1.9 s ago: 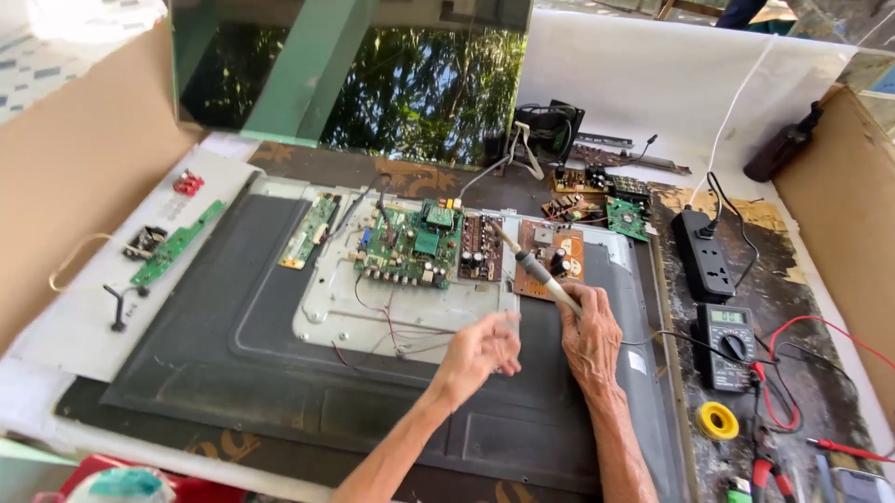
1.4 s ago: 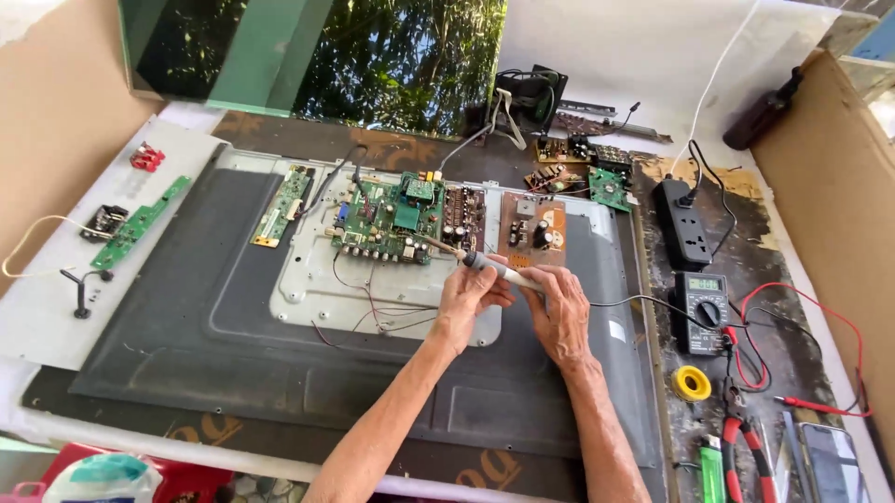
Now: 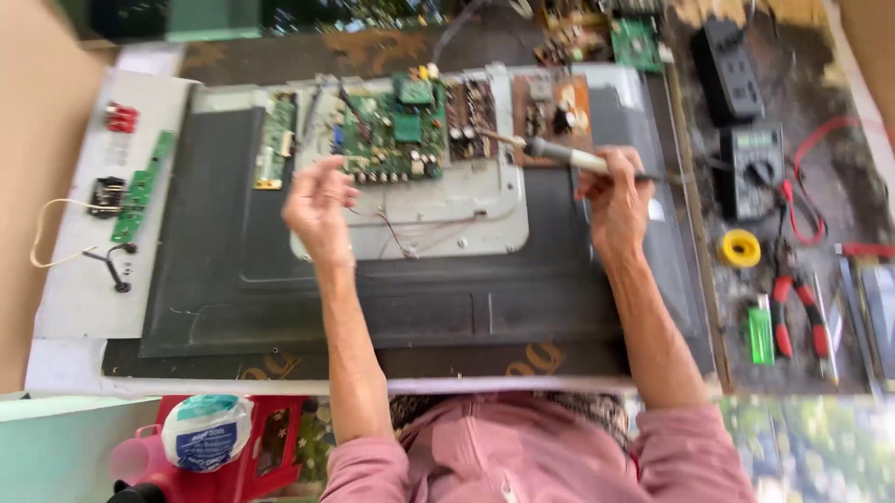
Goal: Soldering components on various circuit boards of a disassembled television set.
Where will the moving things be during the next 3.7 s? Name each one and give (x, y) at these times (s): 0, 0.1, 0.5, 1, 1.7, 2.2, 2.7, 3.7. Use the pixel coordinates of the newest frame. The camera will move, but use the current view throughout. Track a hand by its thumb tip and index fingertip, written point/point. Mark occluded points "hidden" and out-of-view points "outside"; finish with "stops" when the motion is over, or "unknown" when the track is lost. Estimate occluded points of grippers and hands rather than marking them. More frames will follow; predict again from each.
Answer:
grey and white soldering iron: (571, 156) (570, 160) (567, 156) (580, 153) (577, 142) (591, 140) (595, 112) (570, 122)
left hand: (335, 169)/(337, 160) (303, 177)/(306, 168) (239, 215)/(238, 208) (243, 215)/(242, 207) (249, 214)/(251, 203) (254, 212)/(256, 203) stops
right hand: (613, 153)/(600, 158) (608, 155)/(595, 158) (605, 154)/(584, 153) (609, 140)/(605, 150) (605, 132)/(589, 137) (627, 130)/(610, 138) (633, 101)/(609, 107) (593, 109)/(585, 120)

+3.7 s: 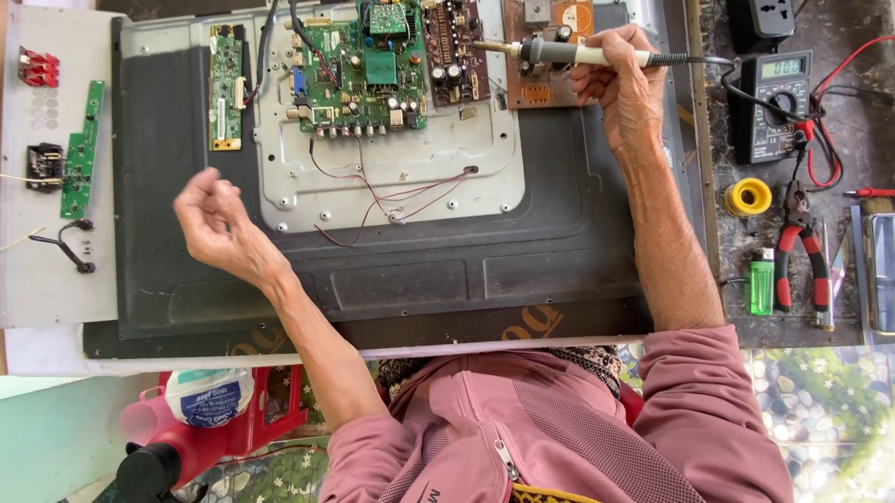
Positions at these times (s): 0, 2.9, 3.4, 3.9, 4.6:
grey and white soldering iron: (576, 54) (577, 53) (575, 57) (565, 63) (555, 61)
right hand: (604, 37)/(594, 51) (608, 36)/(593, 38) (607, 39)/(590, 42) (591, 46)/(580, 58) (582, 42)/(562, 42)

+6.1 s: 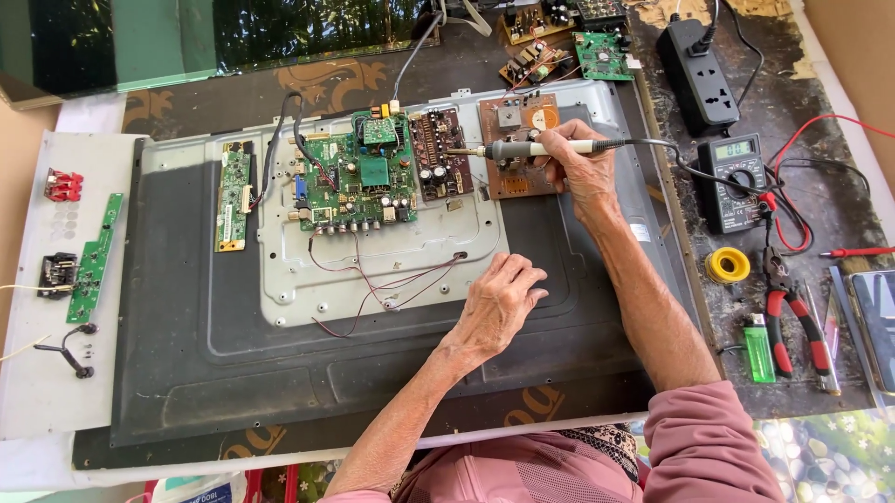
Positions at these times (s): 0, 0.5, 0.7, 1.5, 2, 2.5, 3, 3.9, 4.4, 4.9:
grey and white soldering iron: (531, 149) (531, 149) (531, 149) (537, 145) (536, 146) (576, 131) (539, 116) (519, 109) (481, 117) (505, 99)
left hand: (541, 289)/(540, 281) (542, 289)/(541, 280) (542, 288)/(541, 279) (543, 288)/(541, 280) (542, 284)/(541, 277) (473, 257)/(470, 242) (467, 265)/(460, 239) stops
right hand: (539, 133)/(542, 139) (540, 133)/(541, 140) (541, 132)/(541, 140) (548, 129)/(546, 137) (549, 129)/(545, 136) (602, 109)/(586, 122) (561, 97)/(547, 107) (533, 92)/(532, 103) (491, 100)/(488, 111) (517, 87)/(514, 91)

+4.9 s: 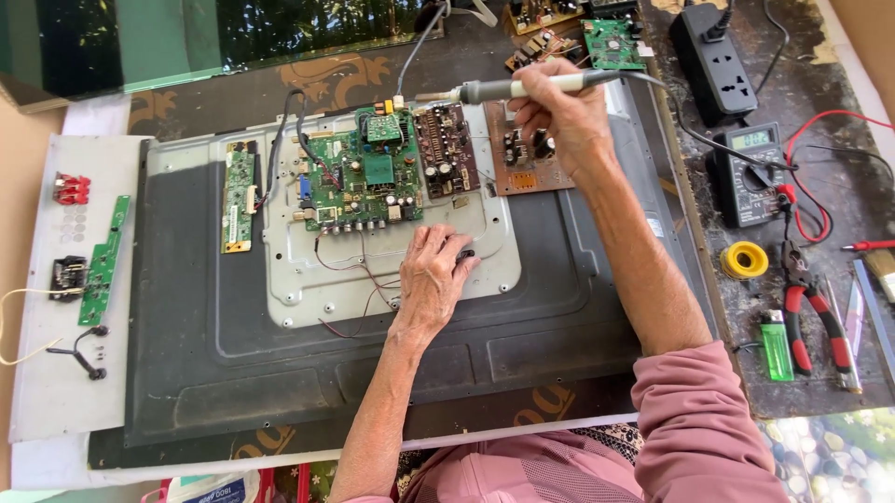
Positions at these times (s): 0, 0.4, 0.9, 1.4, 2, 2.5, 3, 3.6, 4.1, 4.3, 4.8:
grey and white soldering iron: (512, 89) (548, 84) (502, 144) (475, 135) (472, 136) (473, 137) (476, 137) (472, 135) stops
left hand: (476, 259)/(467, 235) (476, 261)/(467, 238) (478, 256)/(469, 245) (478, 258)/(468, 244) (477, 257)/(467, 244) (475, 258)/(468, 246) (345, 288)/(331, 289) (319, 263)/(311, 257) (324, 260)/(323, 260) stops
right hand: (524, 77)/(521, 80) (563, 66)/(557, 75) (521, 143)/(507, 132) (484, 133)/(479, 128) (482, 134)/(477, 127) (483, 134)/(479, 129) (484, 133)/(481, 127) (482, 131)/(477, 127) stops

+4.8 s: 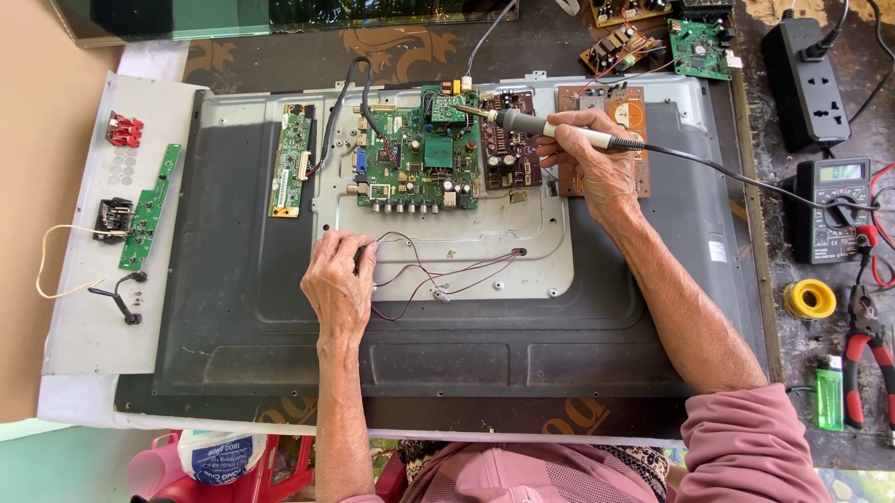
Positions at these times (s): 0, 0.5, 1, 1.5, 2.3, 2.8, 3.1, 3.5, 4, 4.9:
grey and white soldering iron: (545, 127) (544, 127) (542, 128) (543, 127) (542, 129) (542, 131) (542, 129) (559, 135) (563, 163) (564, 166)
right hand: (557, 125)/(551, 119) (557, 127)/(553, 120) (553, 128)/(549, 120) (553, 127)/(550, 120) (551, 131)/(548, 123) (552, 130)/(549, 122) (554, 130)/(549, 122) (577, 127)/(568, 126) (575, 148)/(569, 149) (578, 151)/(571, 151)

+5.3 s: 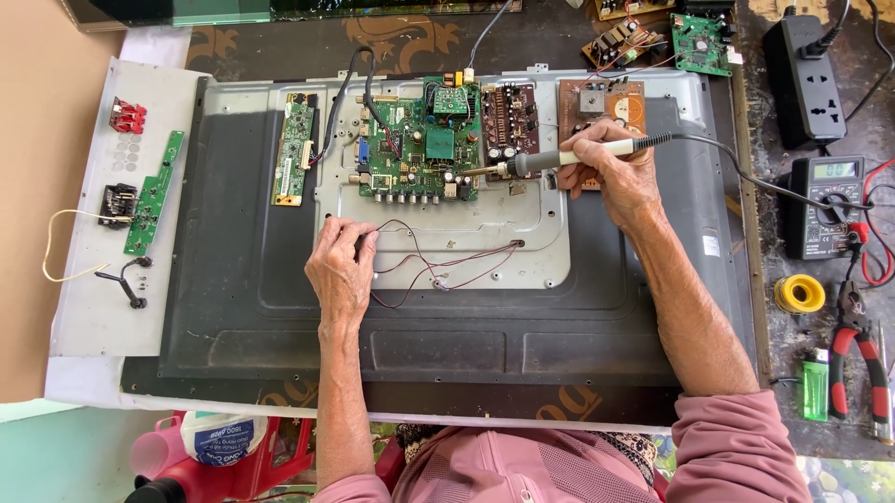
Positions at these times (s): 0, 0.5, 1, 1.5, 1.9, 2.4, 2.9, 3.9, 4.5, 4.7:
grey and white soldering iron: (559, 158) (556, 161) (557, 160) (592, 127) (584, 127) (587, 126) (583, 127) (582, 128) (612, 113) (621, 110)
right hand: (574, 144)/(567, 144) (571, 146)/(563, 148) (571, 146)/(564, 147) (607, 116)/(600, 117) (598, 118)/(590, 117) (602, 118)/(593, 116) (596, 119)/(588, 116) (594, 122)/(586, 118) (630, 105)/(620, 102) (643, 103)/(630, 106)

